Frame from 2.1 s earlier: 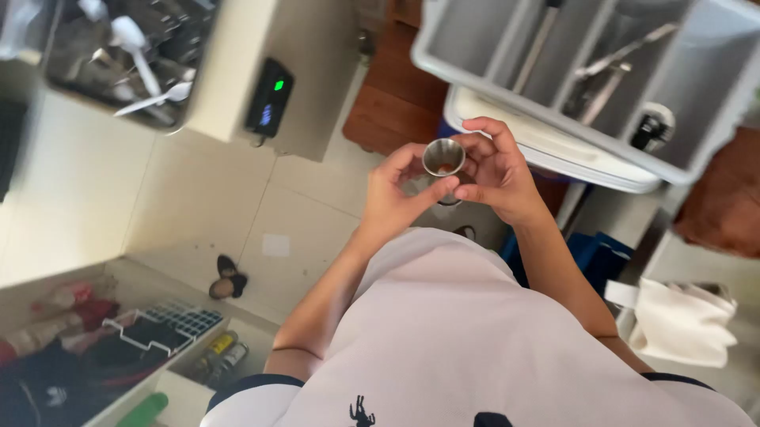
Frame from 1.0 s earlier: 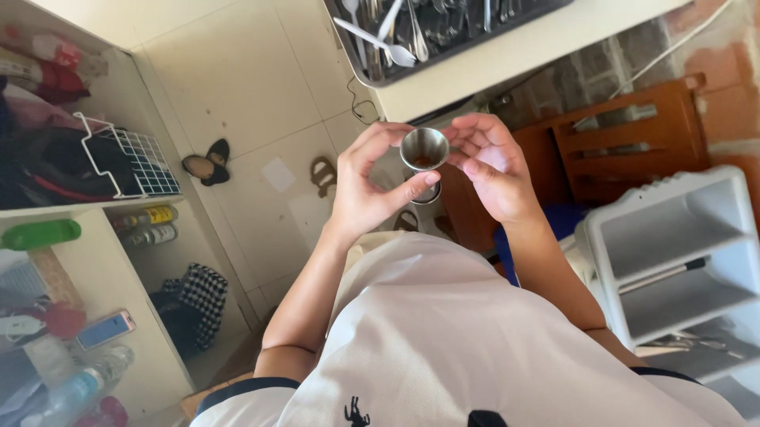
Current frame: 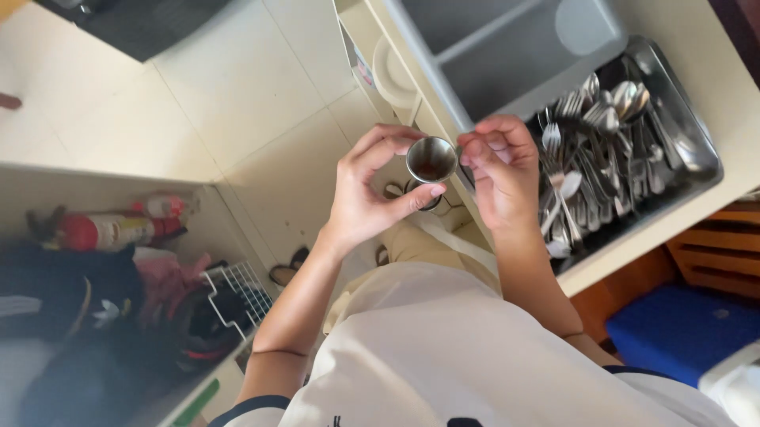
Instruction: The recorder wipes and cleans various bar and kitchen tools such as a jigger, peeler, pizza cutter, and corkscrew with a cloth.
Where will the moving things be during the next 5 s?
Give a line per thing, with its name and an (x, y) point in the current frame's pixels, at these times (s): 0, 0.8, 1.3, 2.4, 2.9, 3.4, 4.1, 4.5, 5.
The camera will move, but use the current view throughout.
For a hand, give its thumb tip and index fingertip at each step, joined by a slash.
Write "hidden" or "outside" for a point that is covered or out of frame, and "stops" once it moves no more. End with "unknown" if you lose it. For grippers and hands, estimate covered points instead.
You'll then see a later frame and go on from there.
steel double jigger: (429, 170) outside outside outside outside outside outside outside outside
left hand: (441, 192)/(423, 151) outside outside outside outside outside outside outside outside
right hand: (476, 146)/(485, 128) outside outside outside outside outside outside outside outside

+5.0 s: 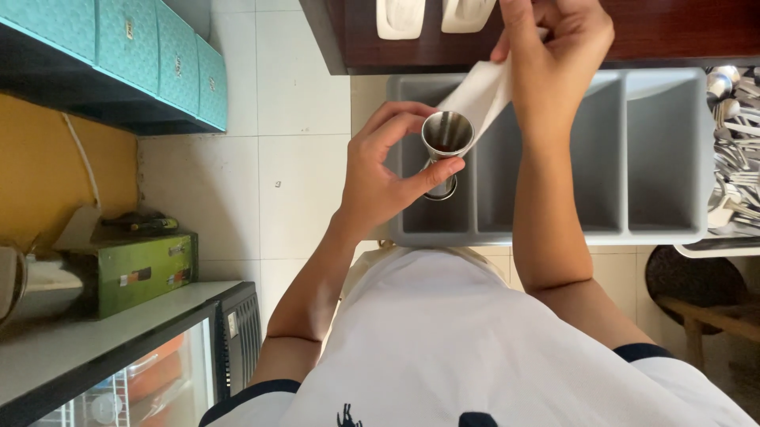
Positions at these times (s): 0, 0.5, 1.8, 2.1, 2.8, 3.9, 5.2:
steel double jigger: (444, 153) (445, 152) (443, 201) (473, 218) (415, 188) (390, 184) (387, 134)
white paper napkin: (484, 94) (470, 84) (453, 106) (436, 158) (409, 127) (412, 122) (427, 77)
left hand: (458, 164)/(441, 135) (457, 163)/(440, 133) (459, 209)/(434, 187) (488, 224)/(466, 202) (435, 199)/(416, 165) (405, 190)/(386, 164) (407, 145)/(385, 119)
right hand: outside/(507, 14) outside/(500, 16) (484, 107)/(592, 38) (502, 180)/(466, 138) (437, 144)/(429, 123) (433, 117)/(434, 106) (455, 59)/(453, 44)

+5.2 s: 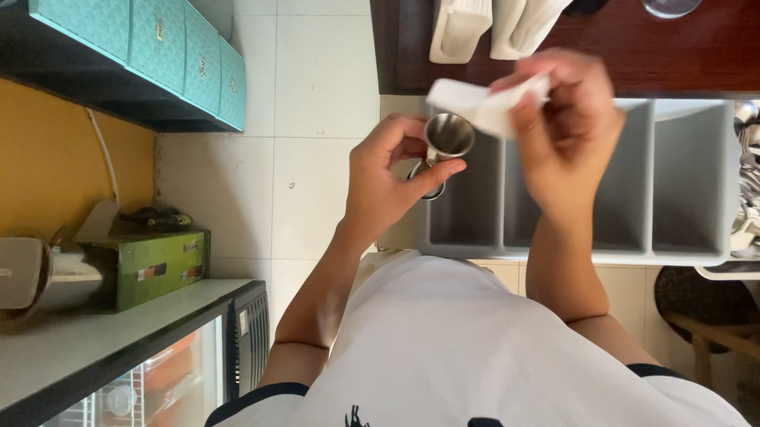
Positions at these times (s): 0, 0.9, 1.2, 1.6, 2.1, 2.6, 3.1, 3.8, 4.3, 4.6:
steel double jigger: (439, 153) (467, 157) (475, 182) (467, 195) (458, 207) (477, 196) (508, 197) (502, 210) stops
white paper napkin: (489, 103) (487, 144) (497, 194) (505, 210) (507, 212) (510, 194) (538, 193) (527, 206) stops
left hand: (458, 164)/(438, 138) (479, 176)/(470, 139) (476, 195)/(480, 166) (475, 207)/(467, 182) (471, 211)/(460, 191) (475, 208)/(475, 188) (501, 200)/(511, 190) (492, 208)/(503, 198) stops
right hand: (518, 88)/(521, 75) (495, 208)/(487, 166) (505, 214)/(499, 194) (530, 215)/(508, 207) (534, 224)/(556, 211) (510, 243)/(503, 218) (501, 253)/(511, 222) (532, 245)/(513, 225) (519, 226)/(523, 228) (520, 219)/(523, 222)

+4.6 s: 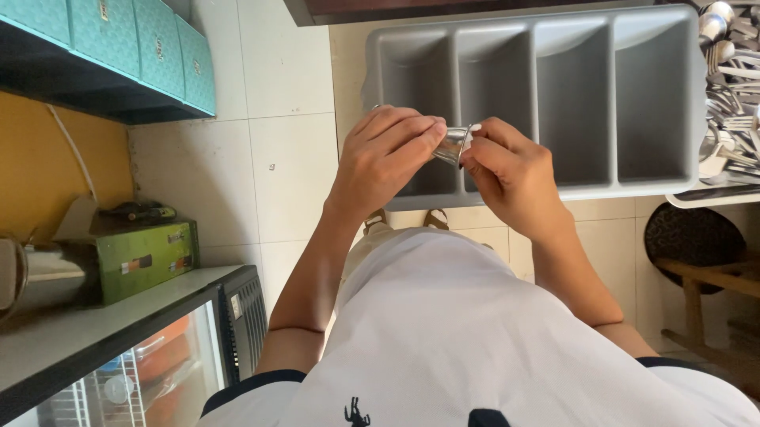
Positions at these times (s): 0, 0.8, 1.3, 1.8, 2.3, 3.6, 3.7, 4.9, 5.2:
steel double jigger: (439, 140) (470, 141) (579, 186) (675, 239) outside outside outside outside outside
white paper napkin: (469, 138) (548, 127) (636, 198) (726, 290) outside hidden hidden outside outside
left hand: (435, 143)/(439, 126) (482, 163)/(469, 128) (587, 213)/(598, 175) (658, 250)/(700, 226) outside outside outside outside outside
right hand: (465, 153)/(467, 155) (563, 149)/(559, 132) (643, 228)/(637, 196) (729, 322)/(719, 301) outside outside outside outside outside

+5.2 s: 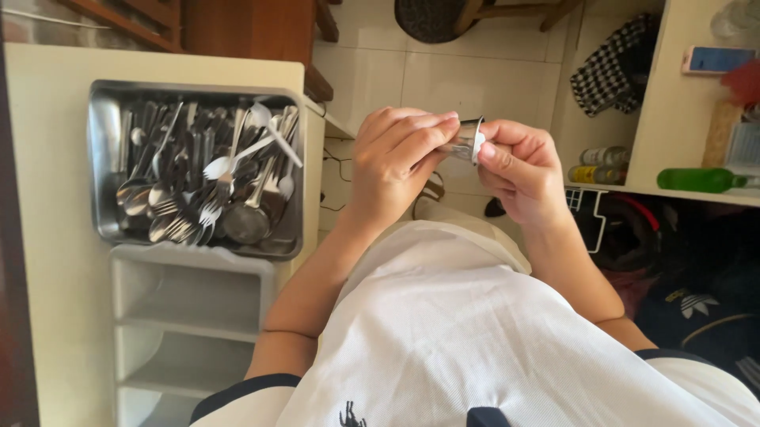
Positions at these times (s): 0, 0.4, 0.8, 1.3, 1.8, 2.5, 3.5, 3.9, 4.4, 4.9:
steel double jigger: (452, 138) (502, 72) outside outside outside outside outside outside outside outside
white paper napkin: (479, 144) (622, 47) outside hidden hidden outside hidden hidden outside outside
left hand: (449, 146)/(452, 125) (503, 82)/(502, 49) outside outside outside outside outside outside outside outside
right hand: (490, 147)/(476, 142) (647, 62)/(619, 55) outside outside outside outside outside outside outside outside

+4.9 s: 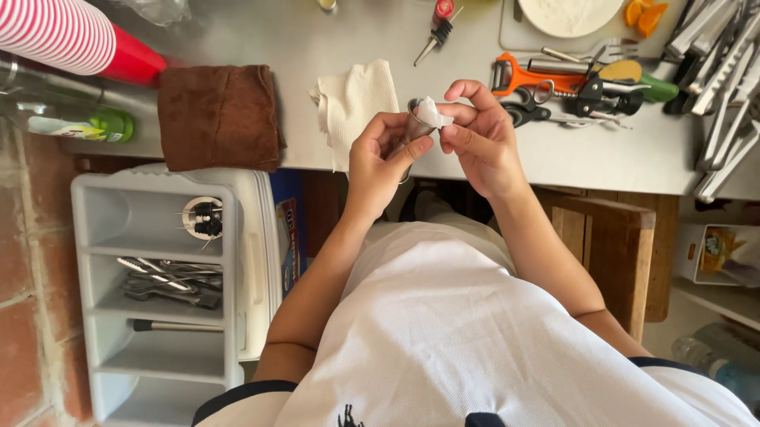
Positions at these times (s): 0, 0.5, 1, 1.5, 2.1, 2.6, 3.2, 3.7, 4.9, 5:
steel double jigger: (411, 136) (414, 123) (413, 122) (417, 117) (407, 131) (340, 169) (285, 225) (301, 207) (272, 211) (277, 203)
white paper napkin: (431, 114) (458, 70) (453, 93) (451, 82) stops
left hand: (428, 140)/(416, 122) (423, 116)/(414, 107) (414, 117)/(410, 108) (416, 116)/(417, 100) (398, 123)/(413, 119) (329, 164)/(332, 151) (267, 230)/(282, 217) (283, 206)/(294, 192) (282, 210)/(258, 204) (286, 202)/(266, 197)
right hand: (449, 128)/(454, 95) (464, 79)/(449, 70) (463, 89)/(467, 82) (452, 79)/(455, 97) (457, 103)/(471, 117) (357, 128)/(368, 130) (281, 180)/(313, 188) (355, 155)/(374, 157) (292, 226)/(269, 201) (291, 221)/(267, 198)

